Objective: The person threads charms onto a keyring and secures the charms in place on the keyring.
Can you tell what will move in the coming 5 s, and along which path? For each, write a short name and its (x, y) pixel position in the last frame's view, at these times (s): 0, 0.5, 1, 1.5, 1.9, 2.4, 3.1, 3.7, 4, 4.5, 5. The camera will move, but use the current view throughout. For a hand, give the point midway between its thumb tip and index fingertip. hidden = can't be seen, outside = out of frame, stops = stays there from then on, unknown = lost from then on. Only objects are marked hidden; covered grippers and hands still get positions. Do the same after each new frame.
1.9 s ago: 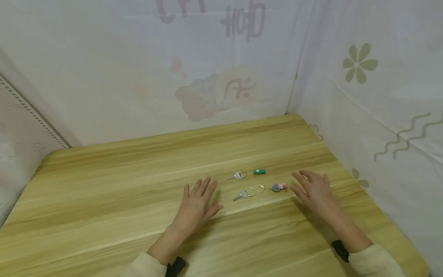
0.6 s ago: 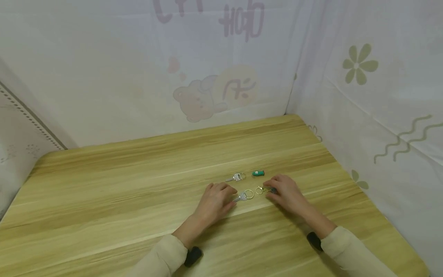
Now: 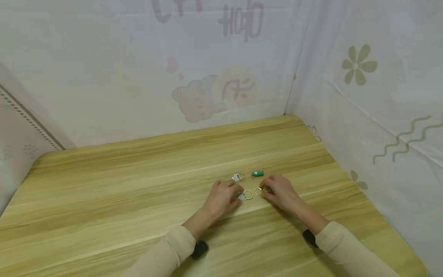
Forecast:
pink and blue figure charm with gold clasp: (265, 191) (263, 192) (263, 192) (263, 192) (262, 193) (262, 195) (263, 196) (267, 204) (267, 205) (264, 207) (263, 206)
left hand: (236, 198) (241, 199) (242, 199) (243, 199) (244, 197) (243, 195) (240, 200) (243, 193) stops

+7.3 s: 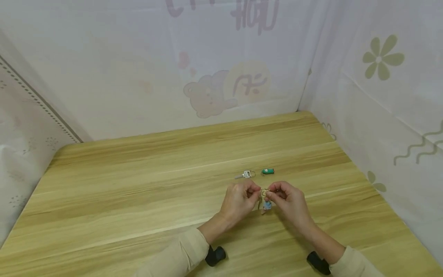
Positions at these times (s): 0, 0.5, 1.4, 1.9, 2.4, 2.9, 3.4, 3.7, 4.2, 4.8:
silver key on a gold ring: (260, 199) (260, 199) (263, 194) (262, 193) (262, 192) stops
pink and blue figure charm with gold clasp: (268, 205) (265, 208) (264, 208) (261, 207) (260, 206) (260, 205) (258, 205) stops

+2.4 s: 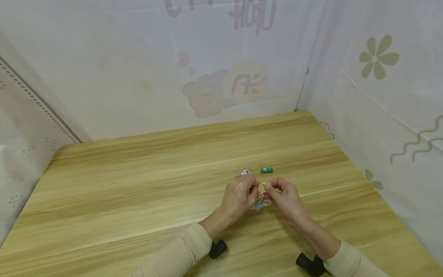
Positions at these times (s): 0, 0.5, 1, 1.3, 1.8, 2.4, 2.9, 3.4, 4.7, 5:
pink and blue figure charm with gold clasp: (259, 205) (259, 203) (257, 203) (257, 202) (258, 202) (255, 201) (255, 201) (256, 200) (266, 193) (266, 195)
left hand: (250, 189) (251, 189) (249, 187) (249, 186) (249, 186) (249, 185) (249, 185) (251, 182) (254, 177) (255, 178)
right hand: (261, 189) (261, 189) (260, 188) (260, 187) (259, 186) (259, 186) (260, 186) (261, 187) (264, 180) (263, 181)

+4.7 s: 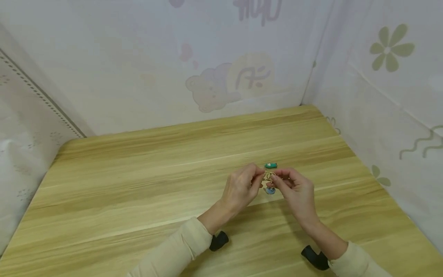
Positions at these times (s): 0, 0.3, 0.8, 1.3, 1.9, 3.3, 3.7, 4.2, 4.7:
pink and blue figure charm with gold clasp: (271, 190) (270, 192) (262, 191) (265, 190) (266, 190) (263, 192) (264, 193) stops

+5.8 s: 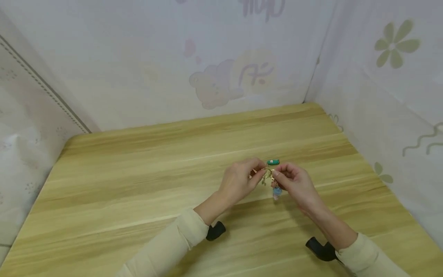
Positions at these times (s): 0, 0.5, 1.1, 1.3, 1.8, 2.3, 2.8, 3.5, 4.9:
pink and blue figure charm with gold clasp: (277, 191) (280, 194) (285, 201) (281, 194) (281, 196) (281, 192) (278, 190) (280, 196) (282, 196)
left hand: (261, 171) (262, 180) (257, 181) (257, 179) (255, 172) (258, 174) stops

